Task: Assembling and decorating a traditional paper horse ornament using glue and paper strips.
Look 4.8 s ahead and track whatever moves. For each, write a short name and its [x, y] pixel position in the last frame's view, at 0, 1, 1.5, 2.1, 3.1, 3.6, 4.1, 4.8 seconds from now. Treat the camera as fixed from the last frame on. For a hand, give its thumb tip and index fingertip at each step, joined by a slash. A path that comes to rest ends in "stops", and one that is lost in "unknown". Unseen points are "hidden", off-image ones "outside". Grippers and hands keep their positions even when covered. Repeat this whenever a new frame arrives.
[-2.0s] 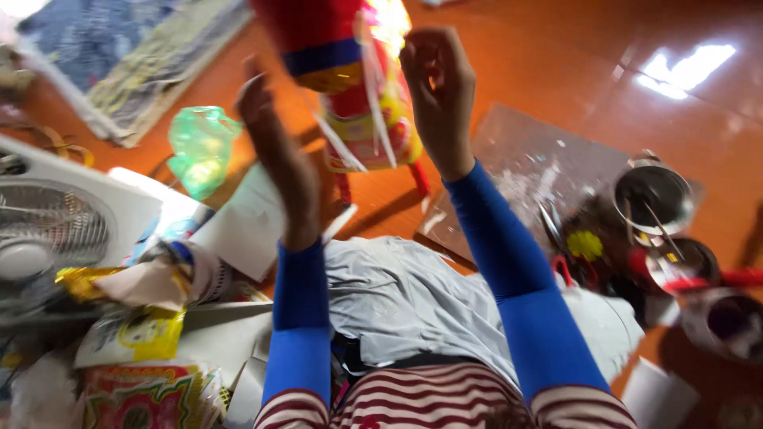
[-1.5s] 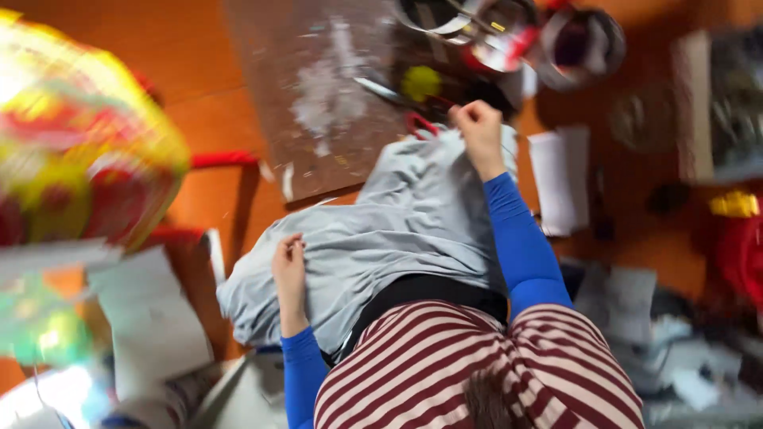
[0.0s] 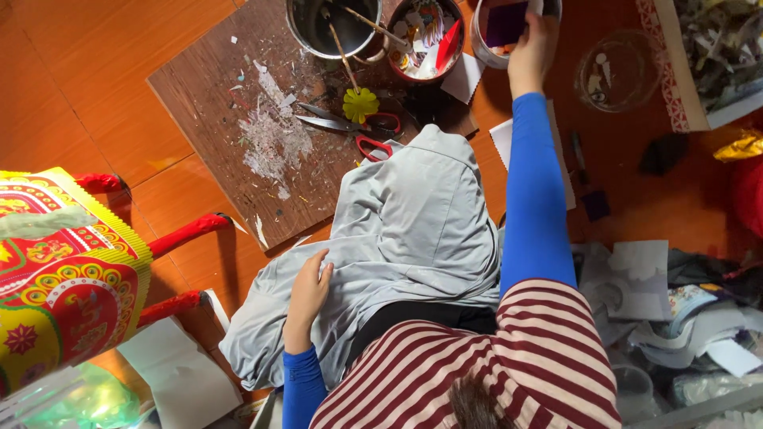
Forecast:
white feathered paper cutout: hidden hidden [531, 29] outside [280, 239] [281, 227] [279, 236] [352, 108]
left hand: [329, 265]/[325, 250] [348, 301]/[345, 307] [346, 296]/[343, 281] [343, 269]/[341, 259] [288, 247]/[291, 243] [286, 242]/[288, 237] [283, 246]/[282, 235] [293, 234]/[289, 216]
right hand: [523, 34]/[528, 12] [522, 16]/[525, 12] [533, 23]/[543, 10] outside [289, 252]/[289, 248] [295, 238]/[298, 235] [290, 238]/[289, 234] [370, 132]/[372, 133]

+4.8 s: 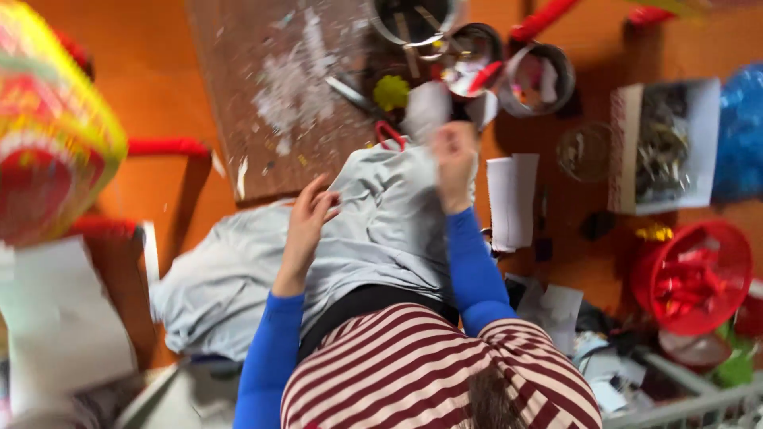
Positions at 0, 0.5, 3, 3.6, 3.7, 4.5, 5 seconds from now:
white feathered paper cutout: [426, 110] [537, 78] outside hidden hidden hidden hidden
left hand: [327, 200]/[326, 183] [320, 214]/[324, 204] outside outside [28, 258]/[10, 247] [292, 234]/[288, 210] [289, 235]/[283, 213]
right hand: [435, 135]/[435, 136] [537, 98]/[541, 99] outside [237, 133]/[219, 131] [375, 116]/[376, 115] [449, 110]/[445, 97] [463, 89]/[464, 89]

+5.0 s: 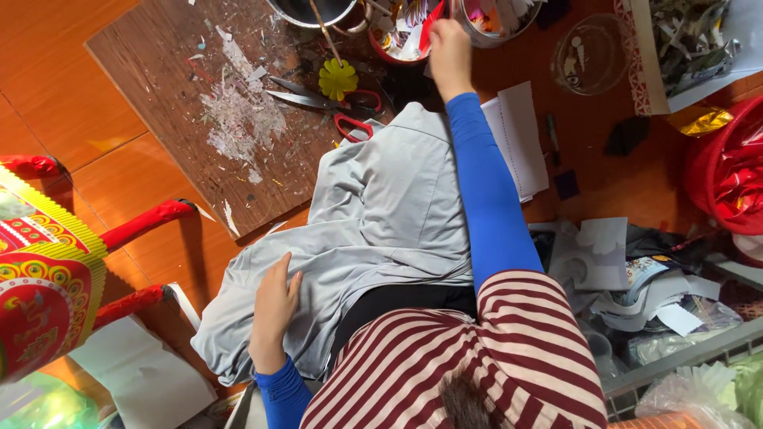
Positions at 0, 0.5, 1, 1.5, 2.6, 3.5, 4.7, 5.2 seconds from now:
black and white paper eye cutout: hidden hidden hidden hidden [559, 63] [565, 75] [285, 271] [269, 279]
left hand: [300, 273]/[287, 253] [272, 281]/[266, 275] [249, 288]/[248, 291] [250, 286]/[250, 288] [253, 285]/[252, 286] [251, 286]/[249, 286] [280, 272]/[285, 268] [261, 281]/[262, 275]
right hand: [432, 31]/[433, 31] [417, 30]/[415, 27] [457, 11]/outside [558, 70]/[557, 63] [564, 57]/[567, 52] [576, 81]/[580, 69] [326, 251]/[304, 241] [468, 62]/[470, 60]

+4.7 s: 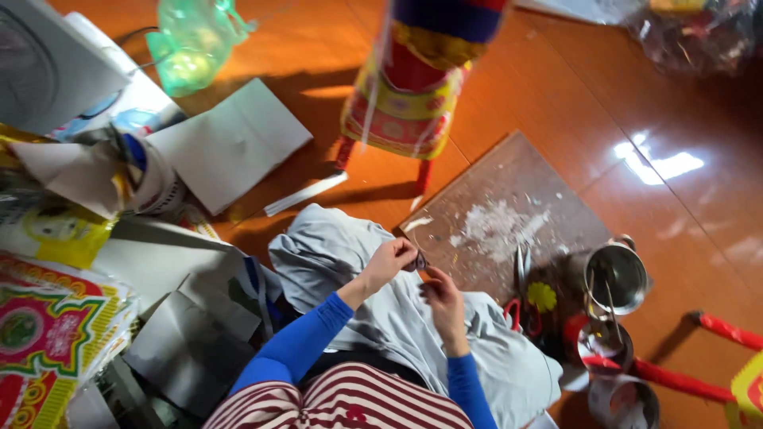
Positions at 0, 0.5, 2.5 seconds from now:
black and white paper eye cutout: [418, 260] [410, 248] outside
left hand: [418, 256]/[419, 259] [409, 242]/[411, 241] outside
right hand: [432, 288]/[437, 269] [582, 357]/[581, 357] outside

